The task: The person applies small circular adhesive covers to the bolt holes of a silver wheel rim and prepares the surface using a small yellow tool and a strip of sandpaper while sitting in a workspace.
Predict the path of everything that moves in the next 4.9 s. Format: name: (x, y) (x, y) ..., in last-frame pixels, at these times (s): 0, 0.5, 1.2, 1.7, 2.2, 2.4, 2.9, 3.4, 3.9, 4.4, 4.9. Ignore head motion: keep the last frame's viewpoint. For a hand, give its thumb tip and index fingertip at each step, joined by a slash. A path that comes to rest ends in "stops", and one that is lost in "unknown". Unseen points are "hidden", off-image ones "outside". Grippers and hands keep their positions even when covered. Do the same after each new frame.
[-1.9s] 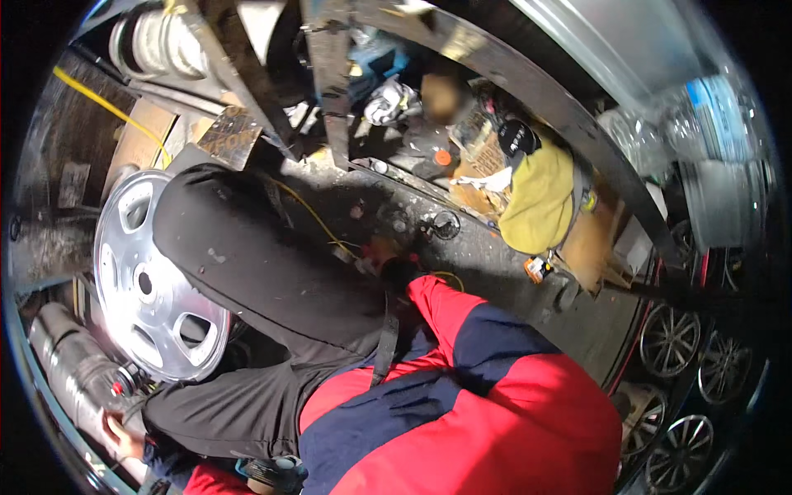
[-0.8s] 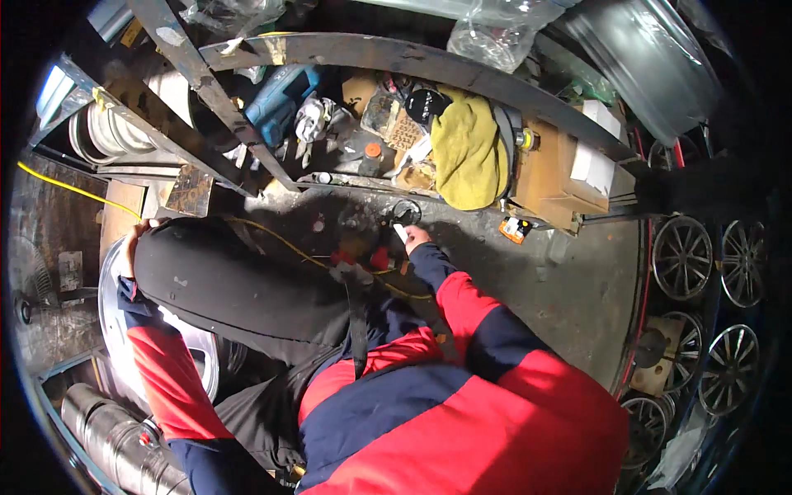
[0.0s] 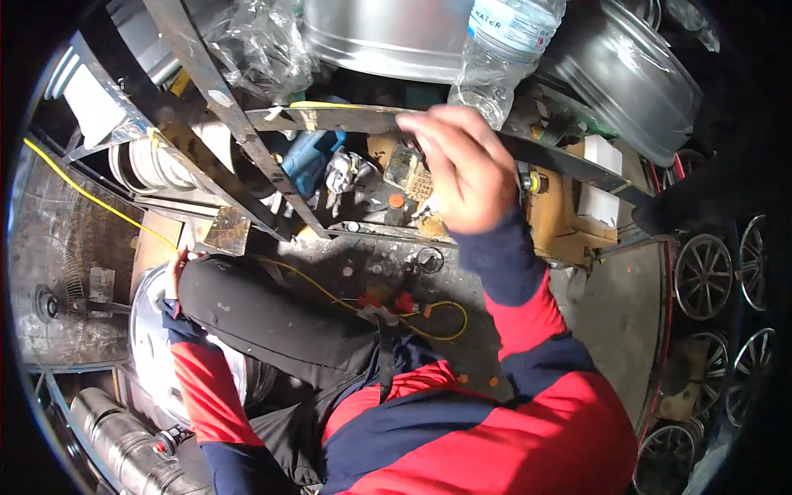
yellow blade case: (337, 105) (337, 105) (337, 105) (344, 104) (361, 95) (359, 94) (355, 63) (214, 291) (223, 260) (219, 303) (198, 331)
yellow blade case cap: (307, 105) (307, 105) (307, 105) (328, 104) (342, 99) (337, 100) (325, 69) (209, 282) (174, 316) (198, 331) (190, 337)
thin knife blade strip: hidden hidden hidden hidden hidden hidden (390, 95) (338, 168) (294, 243) (265, 304) (175, 292)
left hand: (181, 246)/(192, 259) (184, 245)/(193, 249) (190, 240)/(204, 251) (194, 247)/(208, 257) (191, 254)/(211, 259) (188, 255)/(207, 261) (241, 251)/(244, 236) (201, 291)/(202, 271) (175, 321)/(197, 321) (220, 309)/(209, 322) (210, 322)/(199, 329)
right hand: (428, 143)/(411, 123) (380, 107)/(369, 105) (366, 112)/(368, 65) (378, 125)/(399, 105) (399, 114)/(398, 99) (403, 113)/(396, 97) (414, 76)/(414, 57) (265, 294)/(260, 288) (272, 255)/(264, 236) (274, 297)/(251, 301) (188, 260)/(148, 264)

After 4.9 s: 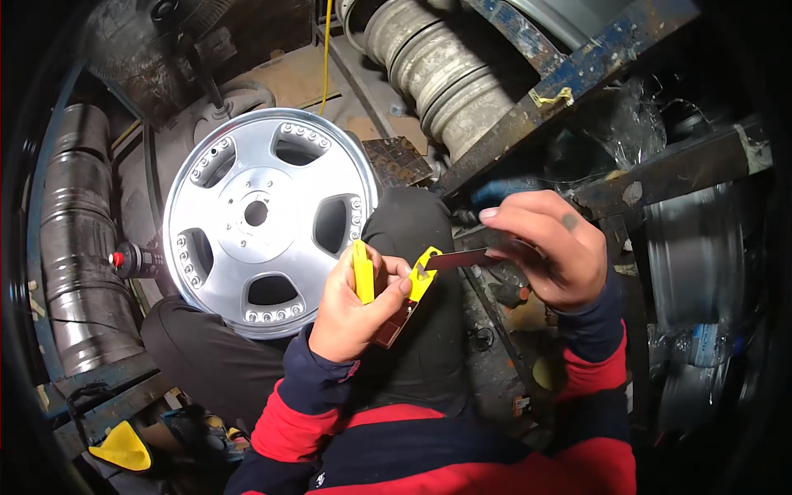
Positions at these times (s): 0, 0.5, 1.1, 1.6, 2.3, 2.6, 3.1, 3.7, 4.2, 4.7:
yellow blade case: (410, 297) (410, 291) (404, 289) (412, 298) (422, 287) (421, 286) (421, 288) (430, 289) (417, 297) (479, 335)
yellow blade case cap: (363, 272) (361, 276) (356, 274) (367, 283) (454, 233) (462, 252) (444, 271) (444, 277) (431, 292) (474, 323)
thin knife blade strip: (460, 259) (442, 268) (418, 276) (424, 288) hidden hidden hidden hidden hidden hidden
left hand: (400, 282)/(376, 272) (397, 292)/(373, 280) (389, 287)/(373, 276) (400, 294)/(385, 281) (417, 291)/(418, 274) (407, 284)/(420, 269) (413, 290)/(421, 274) (410, 289)/(413, 271) (373, 283)/(387, 262) (484, 317)/(482, 269)
right hand: (500, 248)/(492, 213) (476, 249)/(444, 222) (463, 250)/(420, 233) (430, 272)/(399, 239) (469, 220)/(466, 208) (491, 251)/(488, 243) (477, 265)/(469, 263) (466, 274)/(470, 272) (446, 300)/(455, 295) (485, 354)/(525, 311)

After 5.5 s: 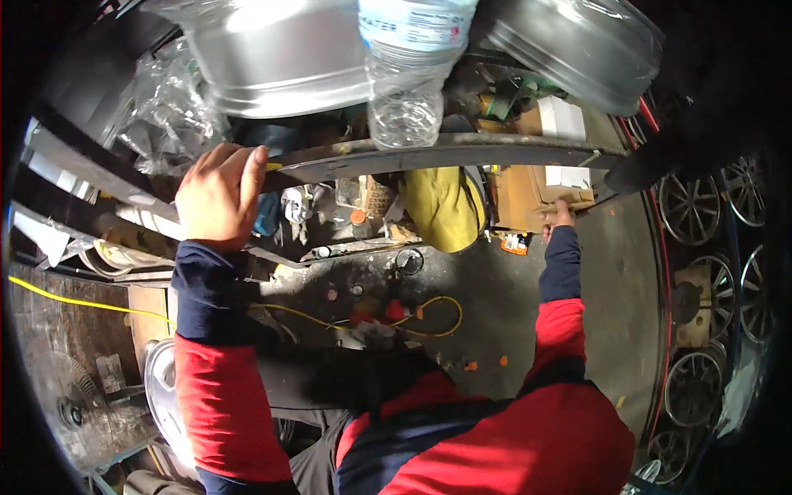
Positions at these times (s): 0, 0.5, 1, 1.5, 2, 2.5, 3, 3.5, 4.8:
brown cardboard box: (542, 188) (547, 183) (450, 255) (390, 234) (320, 227) (294, 415) (292, 429) (294, 435) (276, 451)
small white box: (564, 146) (591, 155) (491, 226) (287, 314) (141, 442) outside outside outside outside
left hand: (262, 152)/(254, 162) (264, 191)/(239, 142) (307, 342)/(283, 303) (303, 336)/(244, 303) (216, 412)/(207, 362) outside/(212, 488) outside outside outside/(304, 481)
right hand: (553, 198)/(549, 207) (579, 201)/(564, 211) (492, 289)/(484, 284) (402, 308)/(402, 282) (380, 297)/(373, 272) (326, 373)/(302, 338) (278, 395)/(240, 376) (334, 472)/(314, 473) (337, 445)/(325, 436)

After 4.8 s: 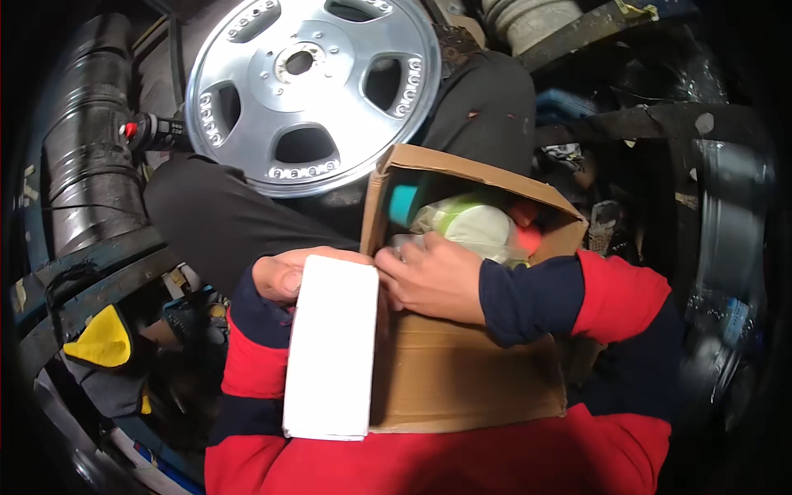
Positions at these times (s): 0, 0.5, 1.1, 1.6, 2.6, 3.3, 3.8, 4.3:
brown cardboard box: (468, 266) (482, 270) (483, 270) (483, 270) (484, 249) (563, 319) (548, 345) (593, 354)
small white box: (332, 348) (320, 344) (299, 361) (272, 369) (370, 232) (625, 258) (565, 361) (606, 381)
small round sandpaper disc: hidden (419, 286) (504, 260) hidden hidden hidden hidden (558, 385)
left hand: (271, 294)/(372, 297) (279, 290)/(347, 314) (274, 305)/(329, 332) (254, 317)/(305, 345) (296, 158)/(338, 138) (625, 229)/(615, 186) (561, 346)/(560, 318) (527, 274)/(531, 261)
right hand: (399, 291)/(402, 271) (444, 297)/(442, 284) (514, 285)/(525, 267) (519, 302)/(504, 298) (526, 285)/(556, 212) (552, 344)/(551, 321) (559, 406)/(557, 388) (572, 397)/(571, 381)

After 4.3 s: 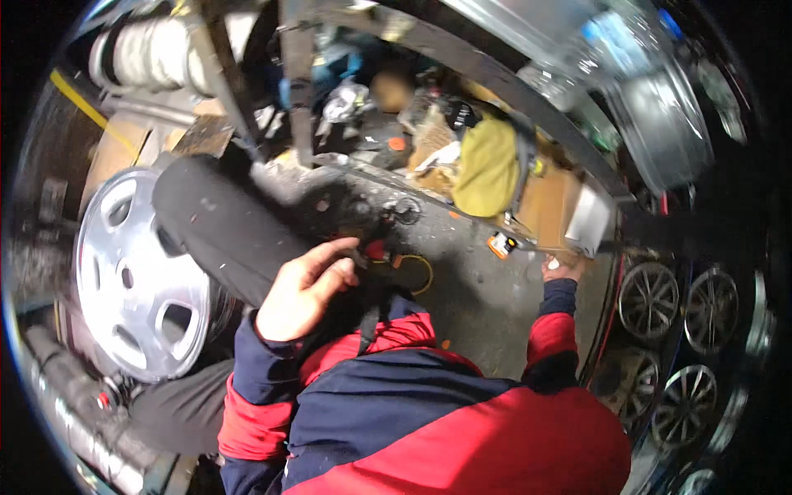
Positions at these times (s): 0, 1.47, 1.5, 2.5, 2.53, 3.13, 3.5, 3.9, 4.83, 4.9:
small round sandpaper disc: (553, 264) (133, 263) (137, 260) (131, 269) (131, 267) (139, 282) (132, 271) (139, 283) (126, 255) (129, 227)
left hand: (344, 266)/(352, 244) (192, 298)/(195, 300) (193, 297)/(196, 298) (216, 285)/(216, 288) (215, 285)/(216, 288) (215, 287)/(223, 279) (215, 281)/(218, 282) (221, 278)/(225, 281) (198, 276)/(207, 283) (170, 288)/(177, 289)
right hand: (575, 260)/(561, 249) (137, 270)/(135, 263) (140, 272)/(140, 264) (134, 269)/(128, 269) (134, 266)/(129, 266) (139, 268)/(133, 279) (137, 266)/(132, 273) (140, 267)/(133, 279) (128, 254)/(122, 254) (130, 233)/(128, 230)

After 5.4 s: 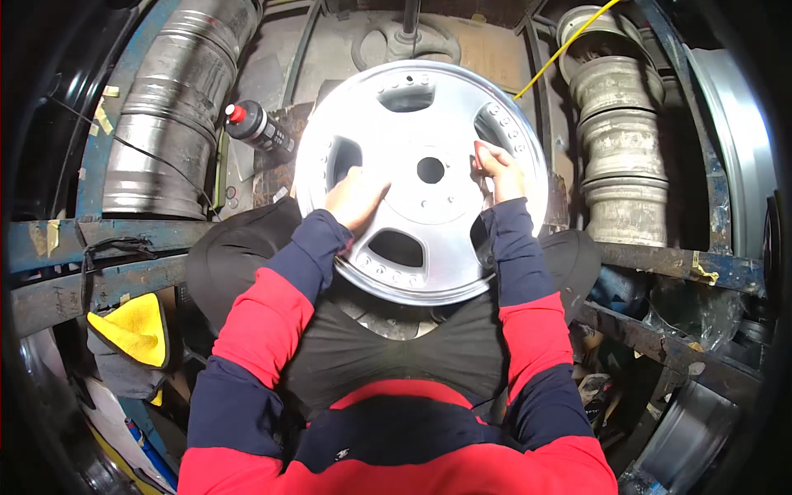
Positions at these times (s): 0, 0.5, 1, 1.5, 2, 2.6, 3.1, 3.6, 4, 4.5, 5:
silver five-spoke wheel rim: (428, 173) (436, 185) (433, 186) stops
small round sandpaper disc: (478, 151) (470, 155) (437, 178) hidden hidden hidden (431, 183) (473, 191) (476, 184) (507, 153) (443, 186)
left hand: (385, 188)/(378, 188) (440, 243)/(395, 240) (460, 294)/(435, 274) (492, 301)/(474, 281) (490, 302)/(477, 282) (488, 310)/(472, 293) (493, 321)/(470, 304) (403, 167)/(374, 148) (400, 167)/(372, 154) (410, 228)/(367, 212) (475, 338)/(466, 322)
right hand: (478, 148)/(475, 142) (471, 159)/(471, 150) (443, 185)/(437, 174) (443, 188)/(433, 180) (445, 198)/(433, 189) (438, 194)/(432, 190) (438, 186)/(437, 181) (472, 203)/(475, 192) (477, 191)/(477, 182) (492, 165)/(499, 161) (432, 199)/(446, 199)

